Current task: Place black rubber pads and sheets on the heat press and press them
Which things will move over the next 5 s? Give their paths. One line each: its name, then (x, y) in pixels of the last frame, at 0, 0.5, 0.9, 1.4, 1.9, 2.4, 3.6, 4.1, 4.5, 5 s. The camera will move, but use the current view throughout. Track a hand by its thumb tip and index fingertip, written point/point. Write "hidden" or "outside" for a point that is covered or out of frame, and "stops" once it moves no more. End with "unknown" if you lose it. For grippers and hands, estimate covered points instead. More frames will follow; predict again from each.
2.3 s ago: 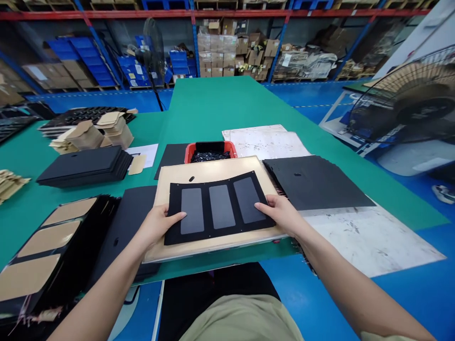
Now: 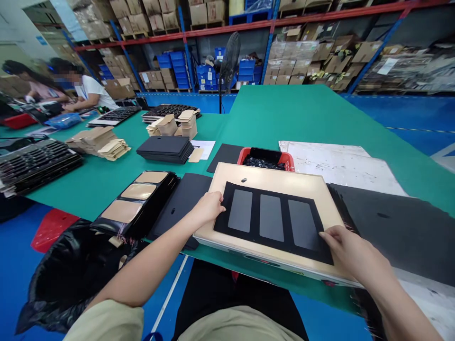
left hand: (224, 209)/(223, 206) (220, 193)/(223, 184) (221, 189)/(222, 192) (221, 189)/(222, 192) (220, 195)/(229, 193) (219, 192)/(230, 191) (218, 191)/(228, 188) (218, 192)/(229, 188) (217, 194)/(230, 189) (222, 187)/(222, 190)
right hand: (321, 231)/(324, 241) (321, 231)/(328, 235) (297, 215)/(300, 210) (233, 196)/(226, 191) (232, 190)/(227, 187) (208, 260)/(210, 228) (309, 270)/(315, 243) (308, 267)/(312, 240) (318, 267)/(316, 241) (333, 246)/(332, 220)

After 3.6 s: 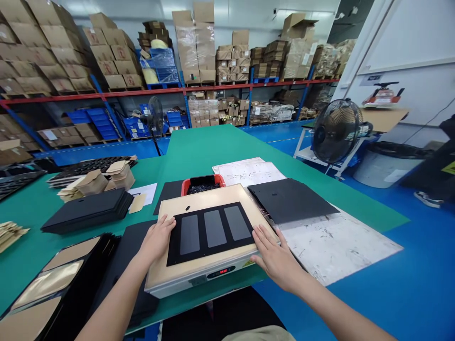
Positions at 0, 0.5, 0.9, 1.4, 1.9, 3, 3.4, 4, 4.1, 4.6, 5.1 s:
black backing sheet with oval slot: hidden hidden hidden hidden hidden hidden (205, 225) (222, 233) (225, 232) (218, 233) (218, 233)
left hand: (167, 231)/(177, 223) (166, 232)/(178, 223) (166, 233)/(178, 224) (170, 225)/(171, 228) (171, 224)/(172, 229) (173, 279)/(192, 243) (166, 224)/(162, 208) (206, 249)/(189, 225) unknown
right hand: (250, 257)/(250, 234) (250, 255)/(249, 234) (254, 251)/(251, 233) (252, 229)/(247, 212) (239, 218)/(239, 206) (252, 242)/(240, 219) unknown

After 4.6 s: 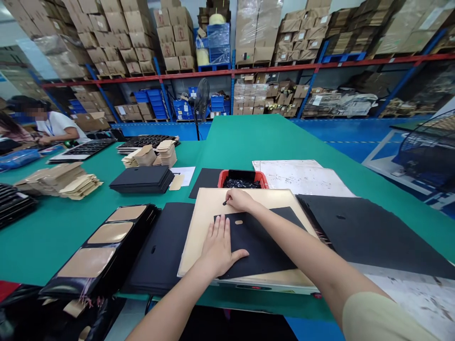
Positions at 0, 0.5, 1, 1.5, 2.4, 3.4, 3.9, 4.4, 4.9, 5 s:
black backing sheet with oval slot: (259, 242) (259, 242) (259, 242) (261, 246) (260, 248) (259, 249) (259, 249) (258, 233) (256, 232) (255, 230)
small black oval rubber pad: (225, 203) (224, 204) (230, 216) (246, 218) (243, 228) hidden hidden (242, 218) stops
left hand: (249, 249)/(228, 220) (242, 242)/(228, 218) (227, 217)/(228, 227) (223, 237)/(235, 229) (222, 243)/(234, 234) (223, 244)/(236, 230) (227, 240)/(238, 227) (232, 239)/(229, 218) (232, 267)/(229, 219) (232, 268)/(230, 219)
right hand: (227, 202)/(227, 202) (229, 205)/(228, 205) (233, 217)/(234, 213) (247, 217)/(249, 222) (241, 225)/(246, 234) (255, 226)/(252, 228) (257, 230)/(247, 227) (247, 232)/(238, 222) (296, 263)/(292, 238) (310, 251)/(309, 232)

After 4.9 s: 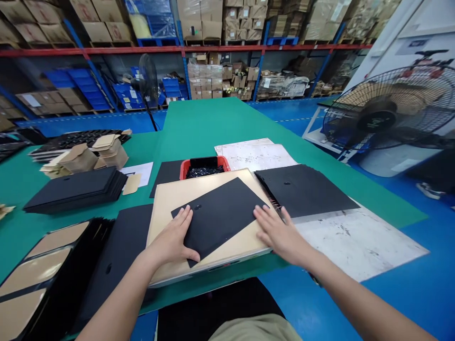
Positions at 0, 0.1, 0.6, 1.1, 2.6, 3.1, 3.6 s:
black backing sheet with oval slot: (219, 216) (218, 215) (222, 226) (242, 246) (299, 191) (309, 190) (309, 190)
left hand: (200, 257)/(193, 210) (200, 258)/(193, 211) (202, 249)/(199, 221) (214, 267)/(219, 237) (207, 249)/(213, 226) unknown
right hand: (255, 233)/(251, 213) (265, 219)/(264, 203) (254, 233)/(253, 210) (295, 238)/(301, 254) (348, 197)/(355, 199) (272, 209)/(266, 203) (216, 267)/(208, 259)

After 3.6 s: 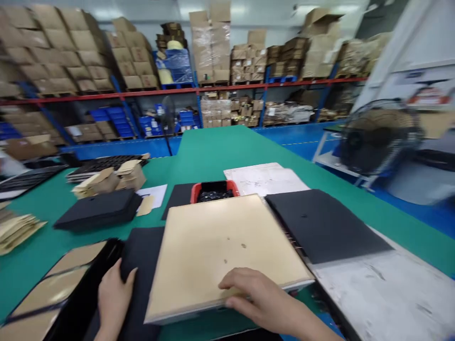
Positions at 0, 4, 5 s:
left hand: (132, 265)/(121, 260) (198, 250)/(194, 247) (201, 251)/(195, 249)
right hand: (228, 301)/(219, 291) (267, 239)/(270, 246) (265, 240)/(285, 247)

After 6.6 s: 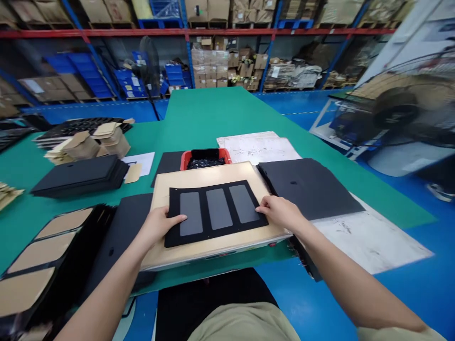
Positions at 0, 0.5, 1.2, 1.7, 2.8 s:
left hand: (187, 216)/(182, 216) (180, 219)/(172, 218) (170, 216)/(168, 208) (167, 203)/(169, 206) (168, 212)/(175, 206)
right hand: (258, 207)/(264, 212) (258, 208)/(266, 215) (258, 207)/(266, 212) (234, 201)/(239, 202) (180, 199)/(171, 200)

